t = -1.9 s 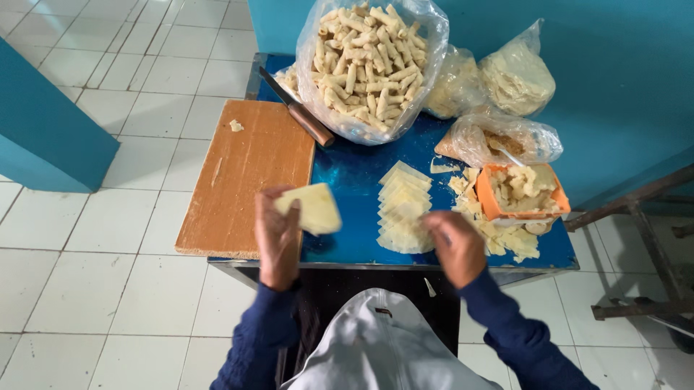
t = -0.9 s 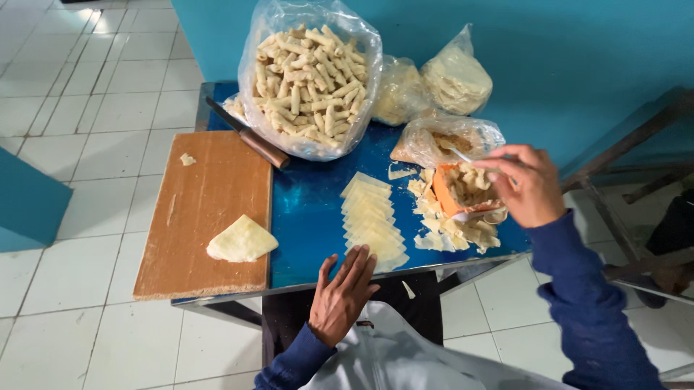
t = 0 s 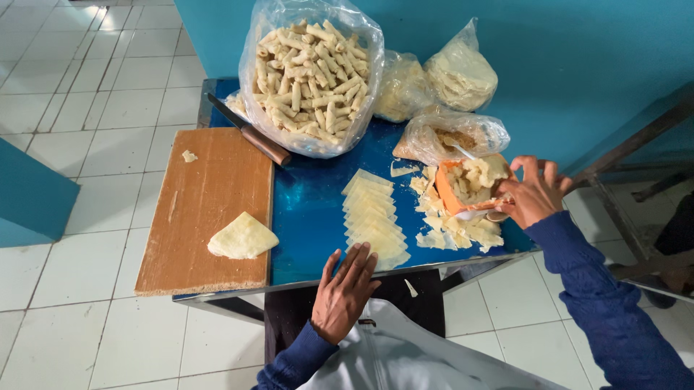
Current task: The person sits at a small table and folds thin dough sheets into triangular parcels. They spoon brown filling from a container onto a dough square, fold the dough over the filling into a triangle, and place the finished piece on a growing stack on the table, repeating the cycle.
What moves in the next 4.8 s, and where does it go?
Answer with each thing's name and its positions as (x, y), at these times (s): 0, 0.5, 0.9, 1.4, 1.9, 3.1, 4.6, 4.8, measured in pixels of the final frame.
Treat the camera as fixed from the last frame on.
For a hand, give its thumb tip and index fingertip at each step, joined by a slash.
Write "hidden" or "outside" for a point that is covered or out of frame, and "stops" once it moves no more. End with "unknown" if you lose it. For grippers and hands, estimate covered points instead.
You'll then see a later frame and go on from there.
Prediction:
left hand: (377, 283)/(373, 253) (377, 283)/(373, 253) (377, 283)/(373, 253) (375, 280)/(363, 244) (375, 277)/(361, 247) (375, 246)/(353, 205) (377, 237)/(355, 213) (376, 237)/(354, 212)
right hand: (500, 210)/(503, 196) (508, 206)/(512, 194) (508, 205)/(513, 189) (407, 250)/(370, 230) (418, 246)/(371, 235) (400, 218)/(358, 201) (395, 198)/(353, 176) (384, 179)/(345, 162)

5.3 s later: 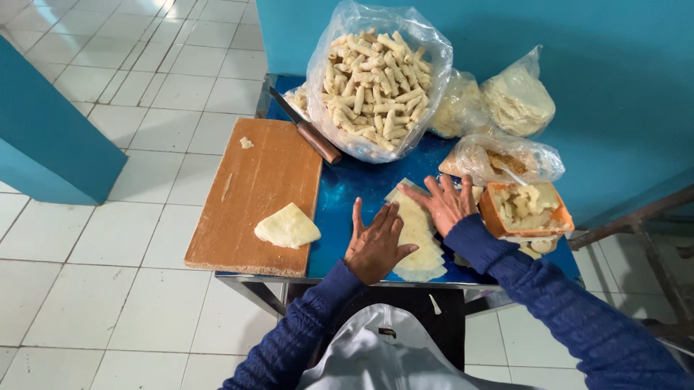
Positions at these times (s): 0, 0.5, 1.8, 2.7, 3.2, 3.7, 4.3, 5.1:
small white plastic spoon: (514, 178) (514, 178) (514, 178) (518, 170) (520, 166) (521, 171) (512, 180) (434, 264)
left hand: (416, 247)/(396, 220) (414, 244)/(396, 217) (397, 232)/(392, 198) (402, 268)/(388, 257) (400, 267)/(388, 255) (398, 268)/(392, 259) (398, 269)/(401, 262) (408, 265)/(404, 247)
right hand: (436, 199)/(395, 179) (483, 195)/(450, 166) (567, 266)/(552, 237) (539, 160)/(536, 158) (532, 164)/(524, 159) (524, 159)/(514, 161) (531, 180)/(517, 174) (459, 276)/(441, 263)

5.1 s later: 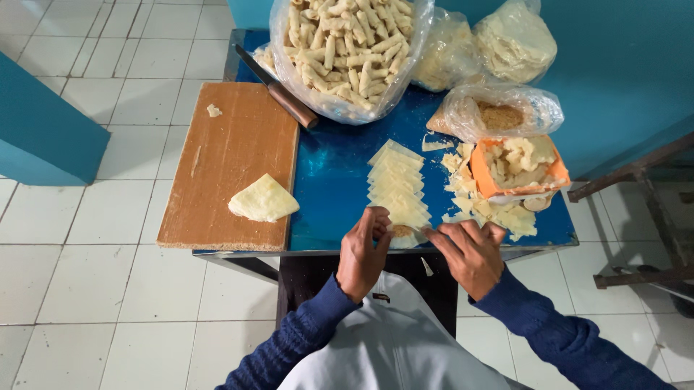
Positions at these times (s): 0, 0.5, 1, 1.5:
small white plastic spoon: (419, 231) (514, 157) (518, 121) (518, 121)
left hand: (392, 232)/(386, 215) (392, 237)/(386, 216) (390, 250)/(389, 223) (393, 256)/(395, 223)
right hand: (446, 241)/(427, 229) (537, 175)/(517, 160) (451, 210)/(443, 206) (434, 234)/(435, 227)

